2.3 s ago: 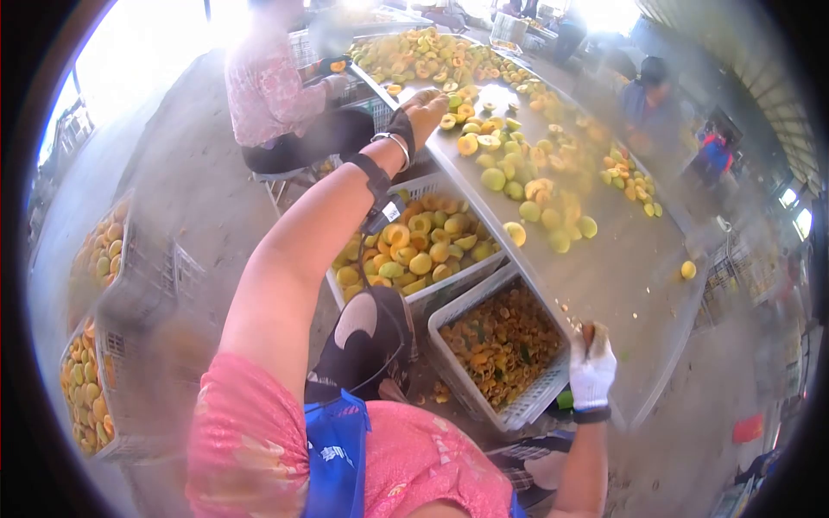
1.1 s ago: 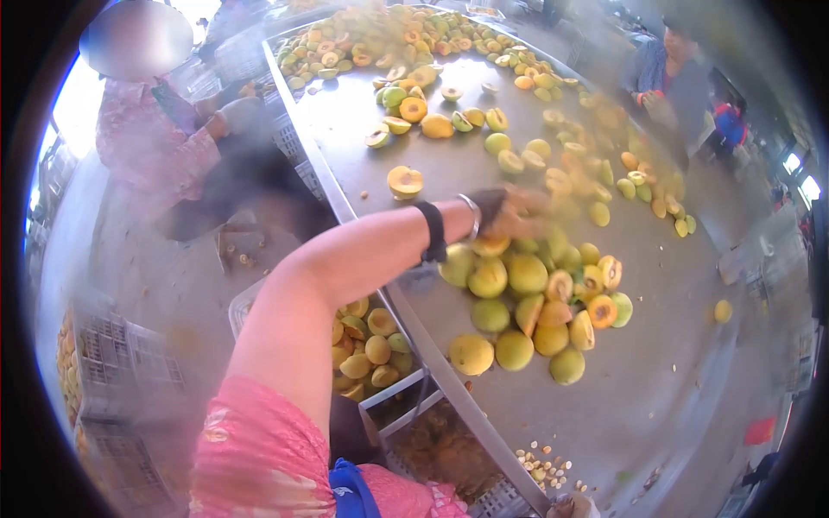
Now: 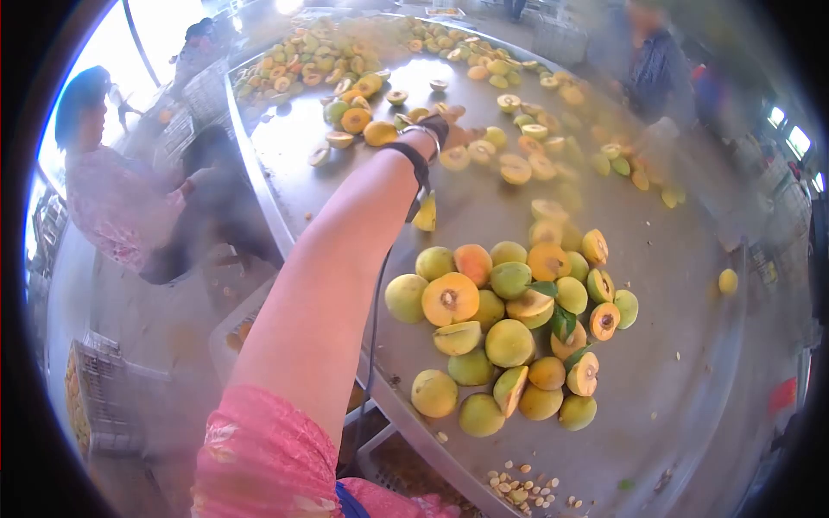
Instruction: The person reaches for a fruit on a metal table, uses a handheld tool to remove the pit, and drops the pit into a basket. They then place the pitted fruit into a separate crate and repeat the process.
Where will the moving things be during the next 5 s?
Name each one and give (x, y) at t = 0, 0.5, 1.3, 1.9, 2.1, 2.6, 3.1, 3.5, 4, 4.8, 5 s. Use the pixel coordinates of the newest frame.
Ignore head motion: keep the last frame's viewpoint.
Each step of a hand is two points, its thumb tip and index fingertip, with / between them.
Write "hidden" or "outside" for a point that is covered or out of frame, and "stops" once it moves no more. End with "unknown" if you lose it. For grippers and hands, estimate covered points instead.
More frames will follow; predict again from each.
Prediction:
bunch of peach halves: (512, 324) (522, 332) (543, 348) (557, 369) (578, 402) (581, 408) stops
yellow peach half: hidden hidden hidden hidden hidden (456, 374) outside outside outside outside outside

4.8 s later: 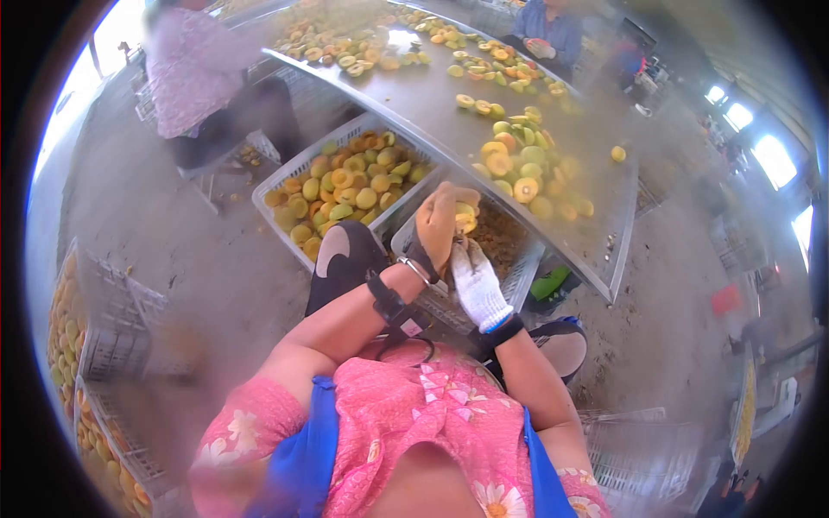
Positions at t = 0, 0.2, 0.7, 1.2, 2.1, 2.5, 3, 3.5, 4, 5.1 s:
metal pitting tool: (461, 240) (460, 234) (476, 235) (478, 233) (471, 230) (466, 229) (473, 234) (479, 232) (511, 218) (517, 219)
yellow peach half: (465, 218) (465, 219) (478, 213) (481, 218) (481, 220) (471, 220) (385, 161) hidden hidden hidden
yellow peach half: hidden hidden hidden hidden hidden hidden hidden (502, 187) (486, 169) (500, 202)
left hand: (445, 184)/(473, 199) (456, 180)/(480, 201) (469, 186)/(486, 202) (474, 187)/(493, 204) (488, 189)/(493, 217) (469, 188)/(484, 206) (378, 140)/(387, 140) (474, 215)/(472, 223) (496, 187)/(492, 171) (506, 182)/(511, 185)
right hand: (453, 247)/(449, 250) (455, 246)/(447, 250) (470, 238)/(461, 243) (473, 241)/(467, 245) (475, 235)/(464, 247) (469, 236)/(457, 247) (468, 242)/(470, 242) (474, 238)/(481, 228) (504, 231)/(517, 223) (512, 227)/(511, 220)

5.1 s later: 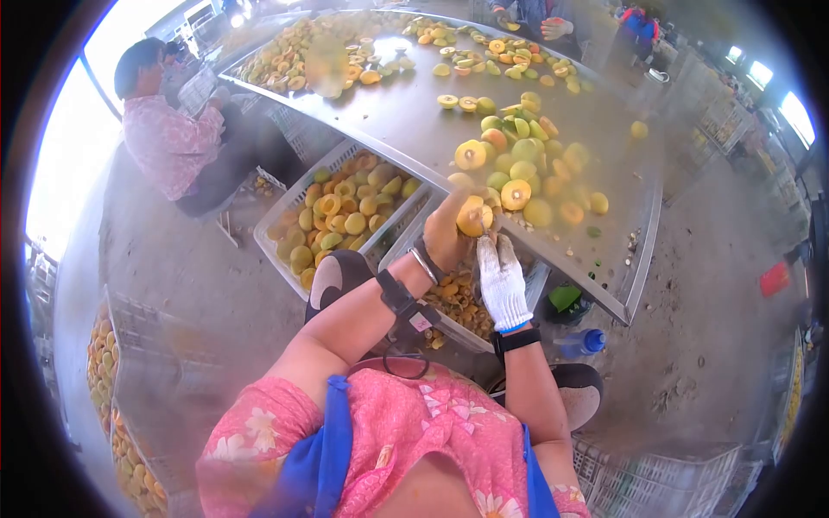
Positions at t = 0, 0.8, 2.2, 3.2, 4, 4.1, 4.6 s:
metal pitting tool: (491, 236) (476, 246) (439, 258) (477, 238) (466, 238) (459, 240) (444, 252)
yellow peach half: (474, 216) (469, 231) (448, 249) hidden hidden hidden hidden
yellow peach half: hidden hidden hidden (469, 155) (453, 227) (449, 230) (439, 237)
left hand: (468, 194)/(482, 195) (467, 199)/(482, 212) (444, 204)/(454, 240) (475, 194)/(472, 176) (445, 220)/(460, 208) (442, 218)/(458, 212) (428, 214)/(444, 221)
right hand: (483, 247)/(486, 237) (464, 262)/(471, 248) (448, 264)/(431, 282) (485, 244)/(461, 257) (459, 248)/(459, 245) (457, 254)/(457, 248) (436, 263)/(436, 255)

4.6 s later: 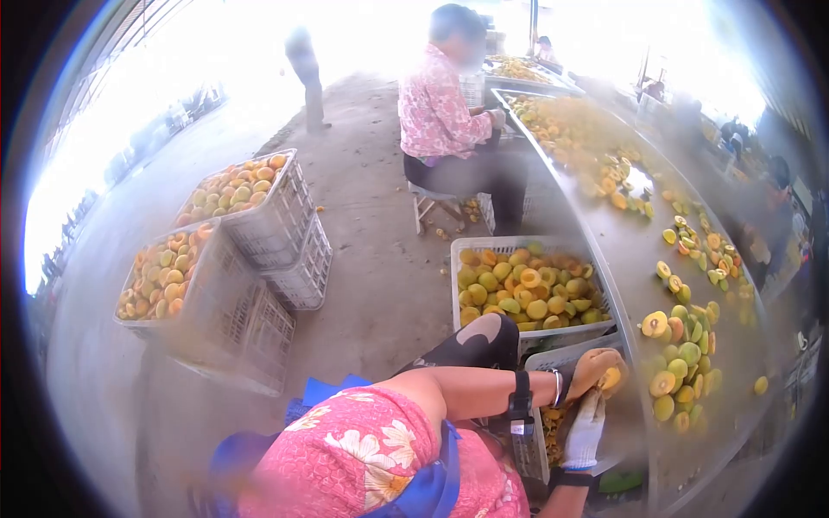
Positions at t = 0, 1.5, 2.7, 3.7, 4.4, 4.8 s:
metal pitting tool: (600, 390) (616, 403) (636, 399) (610, 397) (601, 405) (587, 399)
yellow peach half: (610, 378) (570, 299) hidden hidden hidden hidden
yellow peach half: (654, 324) (654, 324) (658, 366) (624, 388) (613, 395) (599, 395)
left hand: (617, 357)/(622, 370) (578, 268)/(586, 278) (666, 360)/(669, 351) (634, 362)/(638, 378) (635, 371)/(624, 398) (622, 378)/(606, 403)
right hand: (592, 394)/(589, 387) (619, 407)/(603, 402) (629, 404)/(624, 400) (602, 402)/(599, 398) (602, 405)/(587, 414) (591, 404)/(574, 407)

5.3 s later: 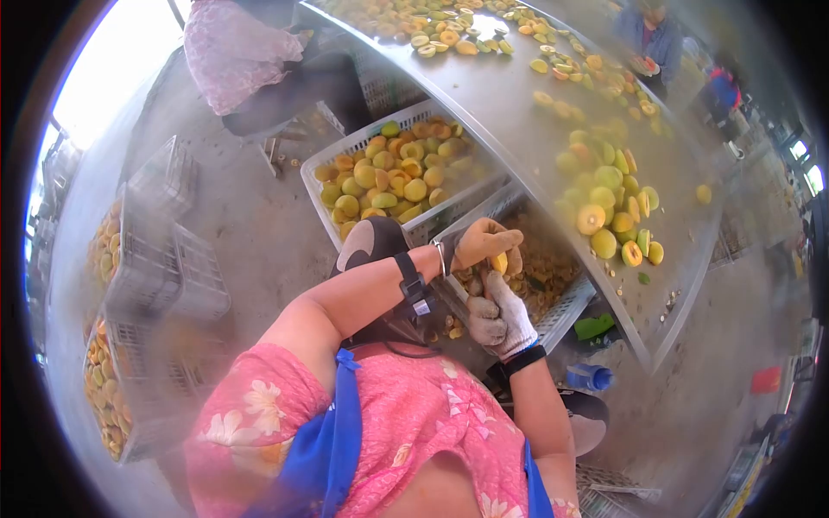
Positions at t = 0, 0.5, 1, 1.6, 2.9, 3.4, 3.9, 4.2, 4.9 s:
metal pitting tool: (488, 269) (487, 267) (489, 248) (501, 255) (556, 253) (544, 256) (524, 266) (520, 274) (520, 265)
yellow peach half: (499, 260) (496, 255) (482, 224) hidden hidden hidden hidden hidden hidden
yellow-green peach half: hidden hidden (563, 209) (563, 209) (551, 237) (544, 245) (537, 254) (530, 265) (466, 178)
left hand: (521, 236)/(513, 267) (513, 228)/(510, 259) (472, 193)/(494, 208) (454, 129)/(449, 118) (555, 253)/(562, 222) (540, 212)/(560, 230) (551, 209)/(557, 252) (561, 230)/(545, 271) (466, 148)/(488, 166)
right hand: (496, 272)/(481, 284) (497, 269)/(478, 277) (506, 256)/(482, 267) (505, 262)/(487, 274) (549, 266)/(548, 263) (537, 270)/(535, 265) (521, 278)/(510, 274) (522, 282)/(507, 295) (530, 270)/(506, 282)

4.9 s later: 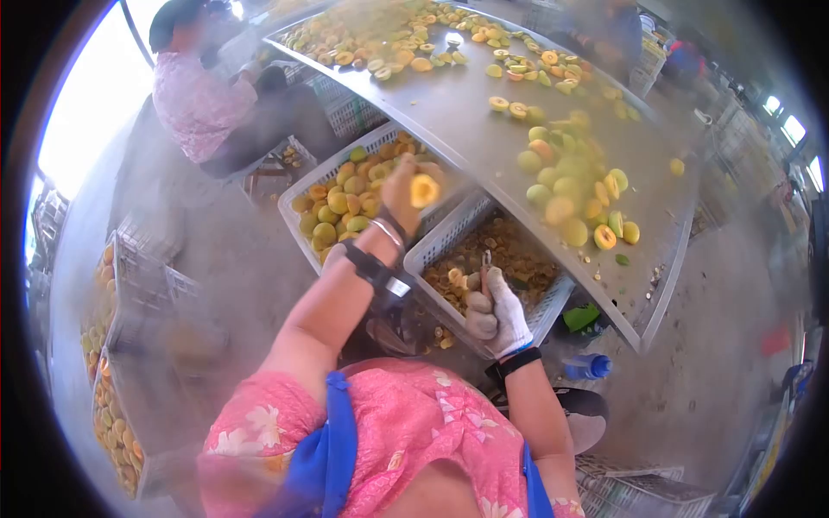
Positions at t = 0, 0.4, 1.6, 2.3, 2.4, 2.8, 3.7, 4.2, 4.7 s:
metal pitting tool: (486, 264) (497, 261) (519, 252) (500, 262) (495, 270) (493, 276) hidden hidden (495, 252)
yellow peach half: (560, 210) (560, 210) (560, 210) (560, 210) (560, 210) (560, 210) (552, 197) (547, 188) (484, 224)
left hand: (418, 162)/(442, 176) (522, 190)/(524, 167) (523, 239)/(531, 219) (509, 206)/(524, 248) (511, 209)/(519, 255) (509, 216)/(511, 262) (558, 214)/(549, 175) (551, 189)/(547, 171) (467, 200)/(483, 201)
right hand: (497, 268)/(474, 283) (501, 266)/(482, 278) (513, 264)/(508, 258) (494, 273)/(487, 273) (496, 276)/(484, 290) (502, 276)/(482, 295) (541, 262)/(514, 261) (539, 257)/(514, 261) (490, 262)/(487, 258)

